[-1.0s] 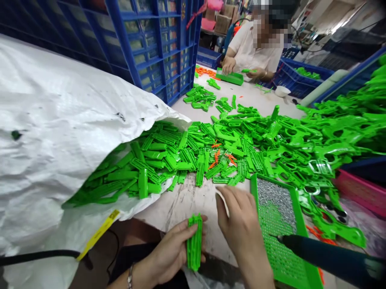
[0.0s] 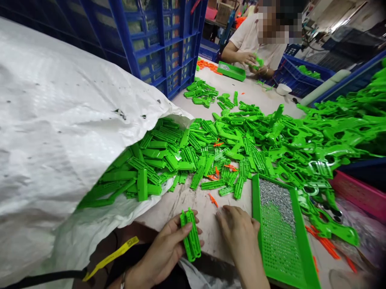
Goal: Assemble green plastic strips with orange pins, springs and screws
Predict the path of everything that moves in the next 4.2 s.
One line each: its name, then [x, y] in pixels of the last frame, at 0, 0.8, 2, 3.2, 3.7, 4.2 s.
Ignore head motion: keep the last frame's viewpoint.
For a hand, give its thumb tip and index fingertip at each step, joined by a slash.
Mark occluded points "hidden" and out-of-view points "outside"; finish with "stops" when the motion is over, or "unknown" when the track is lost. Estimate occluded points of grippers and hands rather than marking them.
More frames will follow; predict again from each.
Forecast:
green ribbed plastic strip: [194, 234] [198, 235] [189, 232] [192, 231] [216, 243] [255, 275]
green ribbed plastic strip: [187, 236] [193, 240] [181, 233] [184, 228] [207, 245] [244, 276]
green plastic cover strip: hidden hidden [204, 214] [197, 233] [217, 243] [253, 274]
orange plastic pin: [213, 200] [198, 220] [186, 215] [190, 215] [211, 216] [255, 242]
left hand: [192, 224]/[194, 215] [199, 232]/[198, 222] [186, 221]/[187, 213] [196, 231]/[195, 216] [217, 231]/[214, 219] [257, 259]/[258, 252]
right hand: [220, 211]/[221, 209] [206, 236]/[198, 223] [221, 221]/[209, 209] [203, 252]/[202, 232] unknown

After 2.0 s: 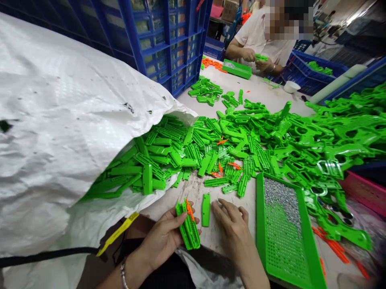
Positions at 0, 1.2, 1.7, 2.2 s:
green ribbed plastic strip: [192, 226] [194, 224] [219, 237] [256, 270]
green ribbed plastic strip: [184, 226] [187, 221] [209, 239] [246, 270]
green plastic cover strip: [206, 210] [199, 227] [219, 238] [255, 270]
orange plastic pin: [189, 210] [193, 210] [215, 212] [262, 240]
left hand: [188, 215]/[189, 208] [198, 224]/[197, 210] [219, 225]/[217, 215] [259, 255]/[260, 248]
right hand: [223, 217]/[212, 205] [205, 245]/[204, 226] unknown

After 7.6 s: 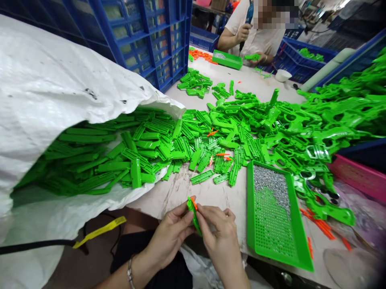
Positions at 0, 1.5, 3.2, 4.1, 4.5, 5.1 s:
green ribbed plastic strip: [194, 216] [186, 214] [240, 246] [243, 247] [243, 252] [237, 240]
orange plastic pin: [194, 203] [183, 201] [247, 221] [250, 222] [251, 226] [244, 216]
green plastic cover strip: [202, 177] [206, 201] [235, 245] [238, 247] [238, 252] [232, 239]
left hand: [195, 214]/[198, 200] [182, 204]/[188, 197] [251, 237]/[250, 234] [255, 241]/[256, 239] [258, 246]/[258, 252] [248, 232]/[247, 231]
right hand: [200, 216]/[194, 211] [206, 223]/[206, 201] outside unknown

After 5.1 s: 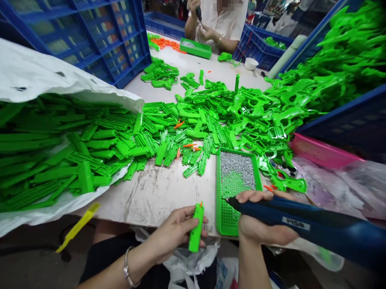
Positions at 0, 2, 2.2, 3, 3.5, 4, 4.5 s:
green ribbed plastic strip: hidden [185, 171] [185, 171] [169, 183] [165, 179] [144, 199] [128, 215]
orange plastic pin: hidden hidden hidden [143, 174] [143, 174] [143, 174] [143, 201]
orange plastic pin: hidden hidden hidden [167, 175] [165, 179] [164, 184] [164, 184]
blue electric screwdriver: [308, 225] hidden hidden hidden hidden [259, 244] [259, 244]
left hand: [205, 220]/[208, 218] [182, 252]/[193, 227] [172, 255]/[182, 227] [151, 200]/[151, 181] [153, 200]/[155, 179] [142, 198]/[144, 184] [126, 203]/[133, 197]

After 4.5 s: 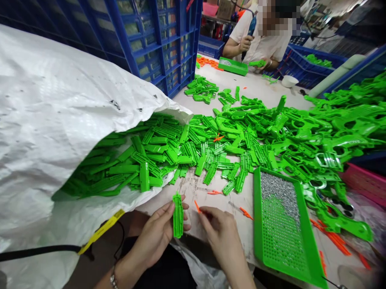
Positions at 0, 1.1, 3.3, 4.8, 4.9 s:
green ribbed plastic strip: [178, 216] [191, 222] hidden [186, 221] [188, 217]
orange plastic pin: [197, 207] [213, 201] [203, 209] stops
orange plastic pin: [214, 193] [214, 193] [214, 193] [211, 185] [210, 187]
left hand: [179, 205]/[183, 200] [187, 214]/[193, 207] [198, 224]/[202, 215] [183, 214]/[188, 207] [184, 214]/[189, 205]
right hand: [204, 213]/[199, 210] [215, 214]/[212, 208] unknown

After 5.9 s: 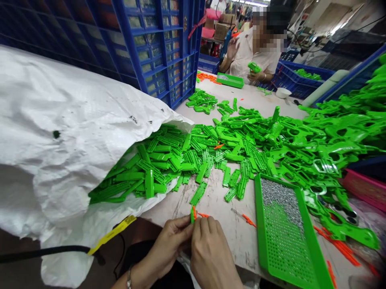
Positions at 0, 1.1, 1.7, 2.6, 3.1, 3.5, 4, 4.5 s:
green ribbed plastic strip: [193, 218] [192, 222] [195, 219] [255, 254] [263, 267] [261, 266] [261, 271] [264, 278]
orange plastic pin: [195, 213] [189, 208] [195, 208] [265, 231] [277, 242] [275, 240] [276, 246] [282, 254]
green plastic cover strip: [198, 193] [199, 219] [198, 219] [257, 255] [265, 268] [263, 266] [263, 272] [266, 278]
left hand: [197, 226]/[202, 218] [191, 220]/[193, 208] [200, 226]/[202, 213] [265, 251]/[261, 242] [277, 261]/[273, 259] [277, 259]/[273, 261] [276, 265]/[272, 265] [286, 276]/[281, 280]
right hand: [203, 240]/[194, 229] [206, 228]/[201, 210] [206, 238]/[200, 219] unknown

